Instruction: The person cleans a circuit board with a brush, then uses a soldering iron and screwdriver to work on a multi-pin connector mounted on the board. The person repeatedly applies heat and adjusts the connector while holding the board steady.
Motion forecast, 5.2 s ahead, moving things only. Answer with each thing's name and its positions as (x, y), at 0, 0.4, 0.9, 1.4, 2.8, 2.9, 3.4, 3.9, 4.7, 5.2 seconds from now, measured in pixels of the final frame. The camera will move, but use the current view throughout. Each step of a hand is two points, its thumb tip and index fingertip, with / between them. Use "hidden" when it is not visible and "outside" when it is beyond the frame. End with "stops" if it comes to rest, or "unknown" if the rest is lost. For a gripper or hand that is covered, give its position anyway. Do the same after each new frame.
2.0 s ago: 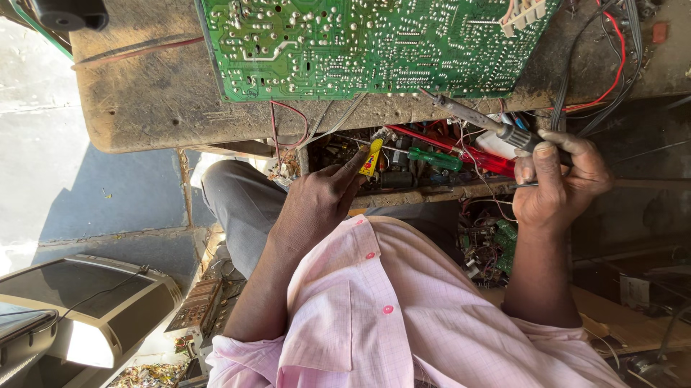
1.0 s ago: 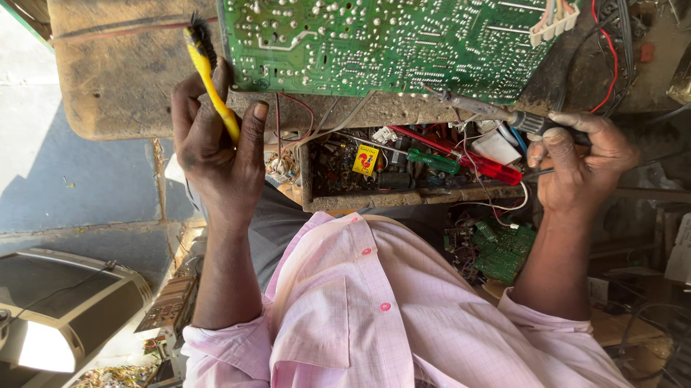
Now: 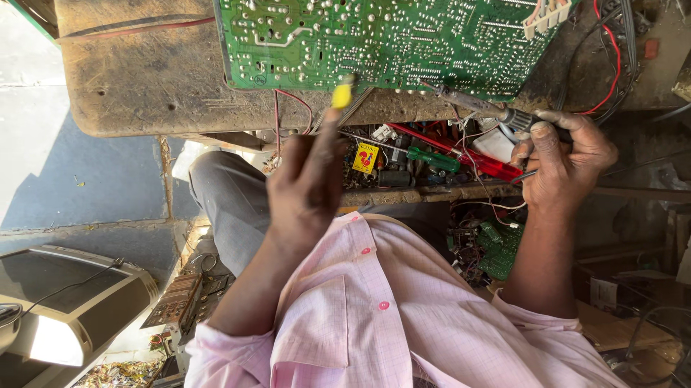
yellow toothbrush: (336, 111) (421, 88) (414, 79) (428, 129) (233, 122) (286, 123) (421, 99) (449, 143) (227, 136) (235, 128)
soldering iron: (501, 112) (503, 125) (600, 127) (520, 141) (497, 125) (501, 126) (500, 128) (581, 135) (514, 136) (506, 130)
left hand: (334, 150)/(327, 116) (391, 145)/(409, 96) (378, 147)/(395, 101) (408, 179)/(414, 157) (256, 128)/(212, 103) (300, 137)/(273, 110) (392, 152)/(412, 105) (412, 172)/(439, 125) (262, 132)/(215, 110) (266, 125)/(216, 96)
right hand: (537, 122)/(541, 124) (537, 135)/(543, 131) (645, 165)/(629, 164) (564, 163)/(560, 163) (532, 137)/(536, 135) (534, 137)/(539, 132) (533, 139)/(536, 136) (631, 168)/(616, 164) (556, 153)/(553, 153) (548, 147)/(545, 146)

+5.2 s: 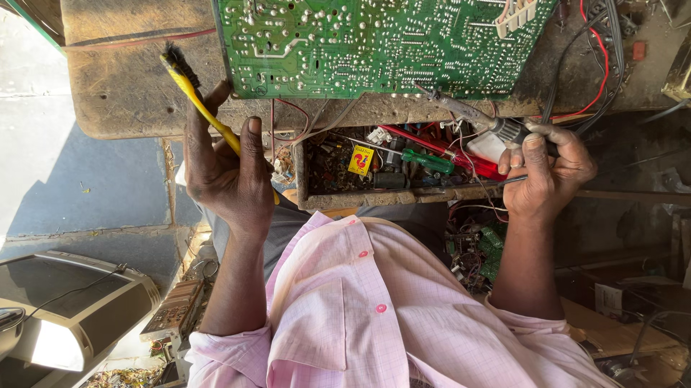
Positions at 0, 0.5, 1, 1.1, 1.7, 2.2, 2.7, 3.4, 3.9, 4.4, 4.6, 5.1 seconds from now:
yellow toothbrush: (219, 127) (219, 125) (378, 95) (397, 82) (421, 92) (401, 151) (390, 149) (386, 157) (372, 168) (280, 155) (276, 157) (284, 159)
soldering iron: (491, 123) (488, 119) (488, 118) (486, 118) (546, 125) (534, 128) (559, 136) (515, 130) (505, 124) (506, 113) (516, 95) (492, 63)
left hand: (250, 124)/(199, 97) (247, 127)/(201, 101) (373, 141)/(367, 100) (378, 133)/(388, 89) (391, 152)/(416, 104) (391, 184)/(402, 142) (362, 175)/(384, 143) (369, 176)/(377, 146) (366, 186)/(366, 149) (314, 146)/(289, 112) (306, 153)/(287, 115) (317, 156)/(294, 113)
right hand: (533, 138)/(530, 138) (522, 131)/(523, 129) (519, 127)/(522, 124) (519, 128)/(520, 125) (589, 153)/(577, 151) (578, 149)/(567, 152) (602, 158)/(590, 160) (556, 147)/(552, 148) (548, 138)/(545, 140) (549, 119)/(547, 125) (572, 94)/(579, 93) (549, 63)/(530, 45)

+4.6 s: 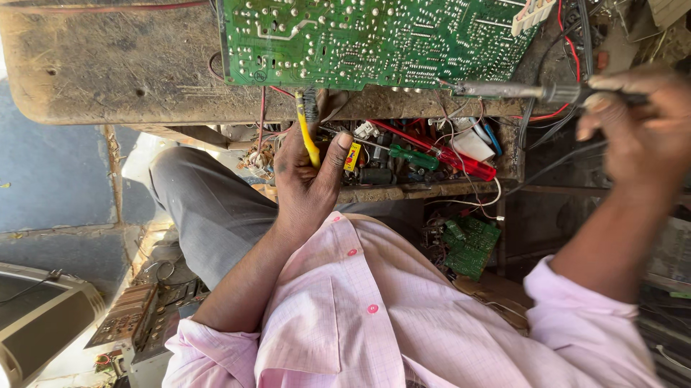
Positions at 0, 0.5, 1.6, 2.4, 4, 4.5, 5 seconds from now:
yellow toothbrush: (309, 143) (318, 145) (367, 136) (446, 90) hidden (373, 139) (342, 179)
soldering iron: (540, 93) (538, 59) hidden (541, 100) hidden hidden hidden
left hand: (345, 140)/(324, 97) (357, 144)/(331, 95) (375, 164)/(374, 145) (415, 148)/(439, 97) (376, 156)/(389, 119) (426, 149)/(401, 106) (436, 115)/(423, 103)
right hand: (595, 95)/(601, 94) (596, 62)/(579, 44) (508, 123)/(515, 111) (552, 112)/(554, 93) unknown

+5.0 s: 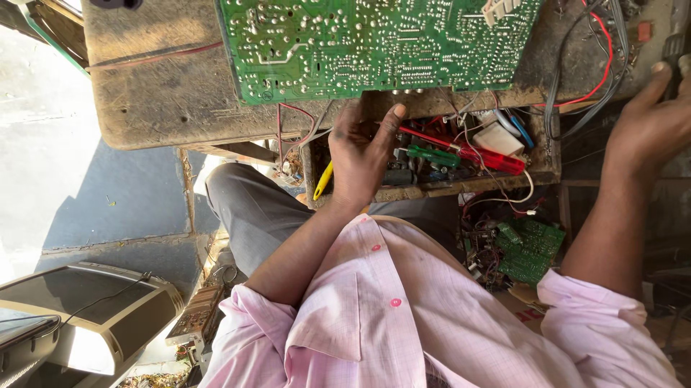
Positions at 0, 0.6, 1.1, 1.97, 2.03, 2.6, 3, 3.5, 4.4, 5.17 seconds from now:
soldering iron: hidden (673, 44) (673, 44) (673, 44) (673, 44) (670, 48) (669, 51) outside hidden (581, 47)
large green circuit board: (376, 44) (376, 44) (385, 42) (413, 13) (413, 14) (404, 33) (403, 16) (394, 5) stops
left hand: (400, 110)/(390, 100) (411, 111)/(388, 85) (392, 103)/(389, 94) (449, 107)/(365, 50) (450, 102)/(368, 46) (430, 103)/(363, 50) (426, 97)/(357, 46) (428, 85)/(365, 30) (426, 84)/(363, 32) (421, 89)/(362, 34)

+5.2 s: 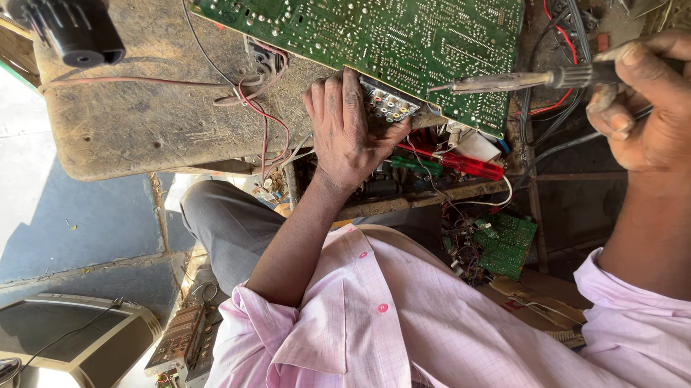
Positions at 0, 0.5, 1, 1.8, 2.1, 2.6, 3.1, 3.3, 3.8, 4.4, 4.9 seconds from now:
soldering iron: (553, 79) (549, 63) (541, 35) (506, 36) (665, 46) hidden hidden hidden hidden hidden (626, 74)
large green circuit board: (378, 34) (376, 36) (382, 36) (379, 34) (390, 47) (429, 86) (480, 114) (483, 116) (461, 103) (421, 81) (372, 32)
blue-handled needle-nose pliers: (498, 142) (498, 142) (498, 142) (498, 142) (498, 142) (498, 142) (498, 142) (498, 142) (498, 142) (484, 134) (473, 127)
left hand: (409, 117)/(352, 67) (408, 116)/(352, 66) (410, 117)/(354, 67) (410, 116)/(354, 64) (413, 115)/(347, 63) (409, 124)/(340, 76) (399, 129)/(346, 82) (396, 130)/(345, 81) (396, 130)/(342, 82) (407, 123)/(343, 82) (413, 121)/(345, 70)
right hand: (633, 55)/(622, 82) (667, 47)/(644, 69) (534, 68)/(528, 76) (507, 67)/(493, 63) (658, 84)/(631, 86) (664, 109)/(684, 93) (581, 123)/(577, 126) (473, 177)/(477, 174) (457, 179)/(466, 165) (482, 143)/(481, 129) (498, 141)/(485, 124)

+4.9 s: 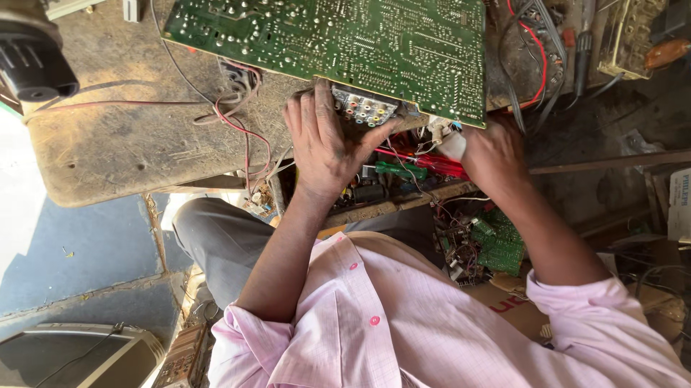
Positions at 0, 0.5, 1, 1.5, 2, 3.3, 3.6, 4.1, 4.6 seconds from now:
large green circuit board: (343, 41) (365, 71) (374, 77) (354, 57) (340, 43) (328, 42) (327, 41) (326, 47) (323, 48)
blue-handled needle-nose pliers: (456, 126) (465, 134) (501, 153) (557, 137) (554, 124) (453, 89) (449, 96) (446, 122) (456, 117)
left hand: (393, 125)/(320, 79) (390, 127)/(319, 87) (379, 134)/(315, 92) (385, 128)/(318, 102) (390, 124)/(318, 77) (384, 125)/(314, 77) (380, 122)/(311, 78) (377, 125)/(307, 81) (376, 128)/(306, 87)
right hand: (481, 138)/(466, 122) (483, 144)/(483, 138) (512, 162)/(523, 159) (557, 162)/(560, 142) (533, 140)/(525, 119) (499, 103)/(450, 71) (500, 104)/(463, 73) (471, 149)/(457, 100) (465, 139)/(468, 134)

